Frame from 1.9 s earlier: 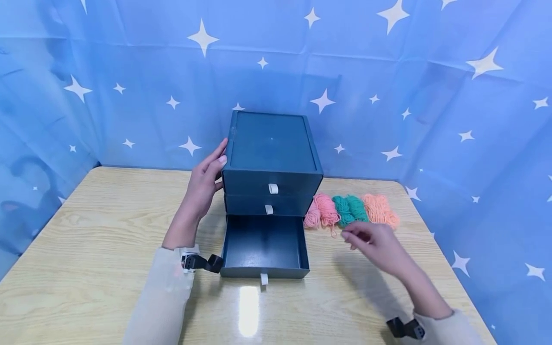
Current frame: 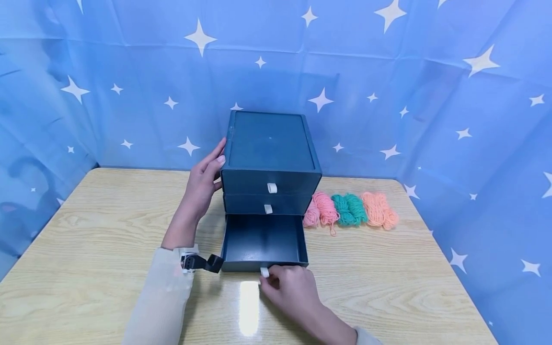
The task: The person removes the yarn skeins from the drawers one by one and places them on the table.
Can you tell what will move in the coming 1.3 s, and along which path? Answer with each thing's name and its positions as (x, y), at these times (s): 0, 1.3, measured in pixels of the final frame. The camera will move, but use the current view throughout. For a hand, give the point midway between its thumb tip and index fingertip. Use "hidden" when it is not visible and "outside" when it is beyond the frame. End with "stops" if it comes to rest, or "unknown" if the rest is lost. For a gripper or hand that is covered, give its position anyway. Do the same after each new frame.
dark blue drawer with white pull tab: (265, 245) (265, 226)
right hand: (272, 283) (273, 243)

